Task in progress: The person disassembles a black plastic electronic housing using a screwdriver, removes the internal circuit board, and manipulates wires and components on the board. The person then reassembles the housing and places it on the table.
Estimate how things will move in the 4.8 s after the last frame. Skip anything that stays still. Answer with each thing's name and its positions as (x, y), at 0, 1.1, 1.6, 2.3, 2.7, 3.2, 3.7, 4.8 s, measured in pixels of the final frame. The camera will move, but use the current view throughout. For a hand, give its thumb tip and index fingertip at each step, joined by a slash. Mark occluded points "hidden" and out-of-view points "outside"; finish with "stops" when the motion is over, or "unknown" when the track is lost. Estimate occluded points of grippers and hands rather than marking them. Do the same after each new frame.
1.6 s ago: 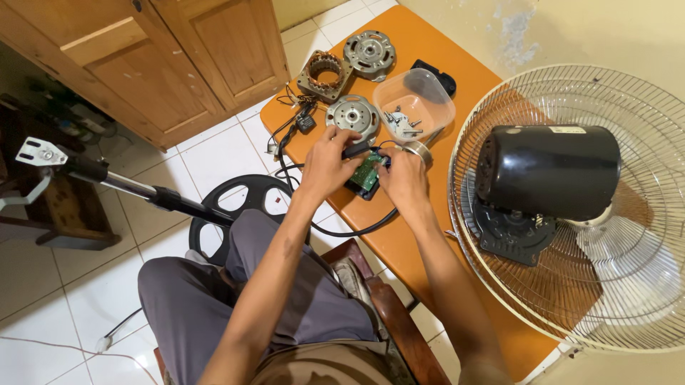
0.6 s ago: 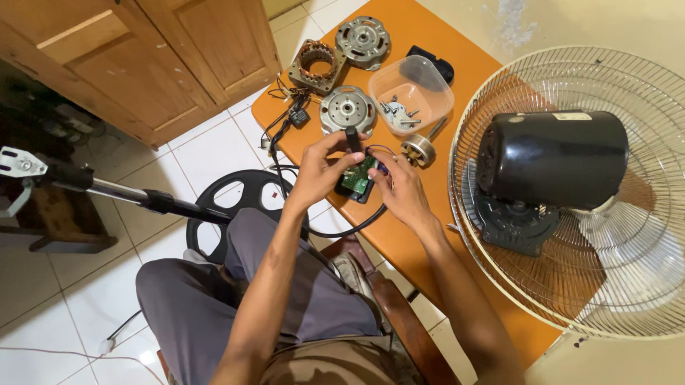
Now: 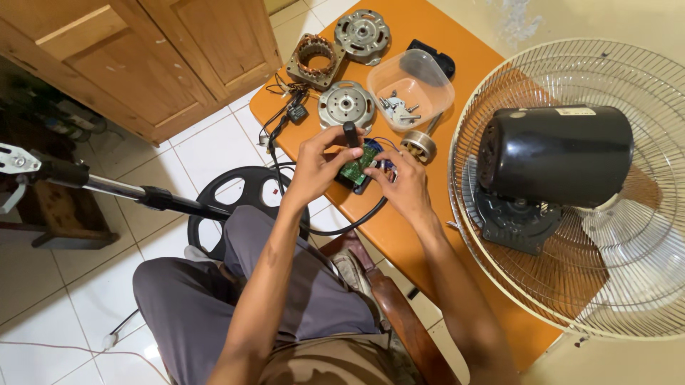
black-handled screwdriver: (351, 136) (368, 147) (365, 148) (363, 147) (358, 150) (355, 147) (347, 146) (345, 140)
left hand: (359, 151)/(360, 134) (373, 162)/(368, 144) (374, 163)/(356, 147) (364, 162)/(368, 141) (369, 169)/(371, 145) (370, 170)/(369, 142) (363, 161)/(358, 146) (351, 152)/(348, 141)

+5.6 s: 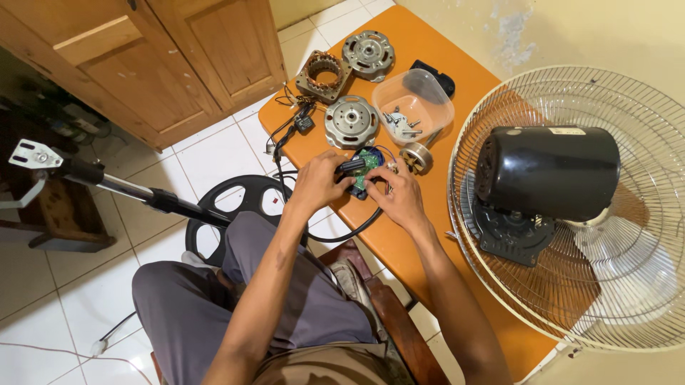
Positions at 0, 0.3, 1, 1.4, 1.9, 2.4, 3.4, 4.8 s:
black-handled screwdriver: (351, 166) (352, 165) (353, 134) (355, 141) (362, 149) (358, 146) (343, 138) (347, 144)
left hand: (352, 182)/(347, 165) (352, 181)/(347, 163) (363, 151)/(364, 137) (364, 158)/(365, 142) (369, 165)/(372, 149) (372, 165)/(358, 141) (350, 157)/(342, 137) (353, 159)/(344, 148)
right hand: (366, 185)/(369, 177) (367, 185)/(368, 178) (373, 175)/(369, 165) (373, 173)/(372, 163) (372, 172)/(372, 163) (374, 173)/(372, 163) (364, 181)/(364, 169) (376, 173)/(375, 168)

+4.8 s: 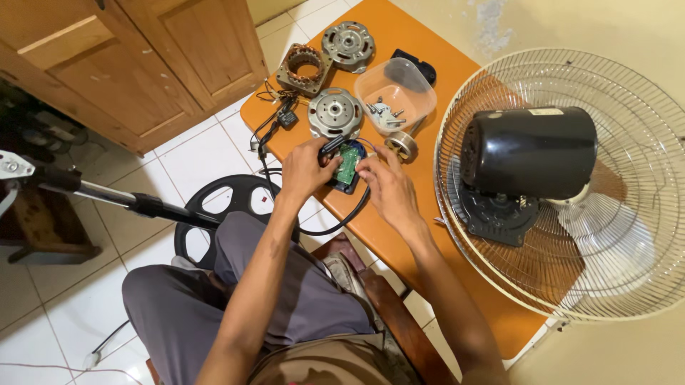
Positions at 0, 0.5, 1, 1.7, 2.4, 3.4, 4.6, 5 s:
black-handled screwdriver: (333, 145) (333, 147) (338, 142) (353, 137) (333, 136) (309, 143) (321, 145) (329, 148)
left hand: (340, 160)/(330, 149) (341, 159)/(332, 149) (342, 160)/(336, 141) (338, 155)/(358, 123) (345, 159)/(336, 131) (319, 154)/(315, 135) (323, 156)/(330, 135) (332, 163)/(337, 145)
right hand: (364, 173)/(362, 168) (396, 115)/(397, 112) (391, 113)/(393, 107) (395, 113)/(395, 100) (346, 181)/(347, 170) (345, 181)/(339, 166) (345, 180)/(344, 161) (347, 178)/(347, 165)

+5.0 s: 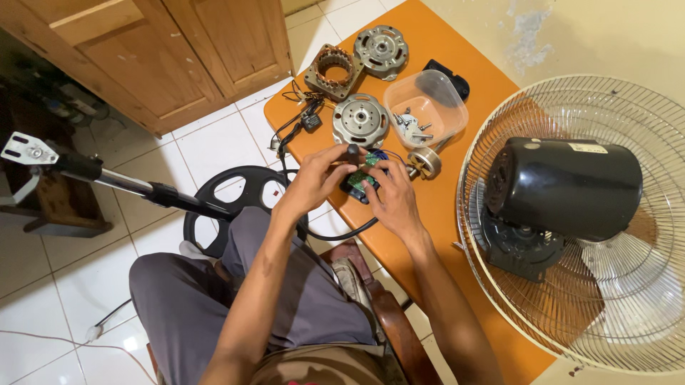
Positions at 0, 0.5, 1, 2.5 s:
left hand: (353, 168)/(360, 150) (357, 169)/(352, 154) (366, 170)/(345, 158) (356, 167)/(362, 139)

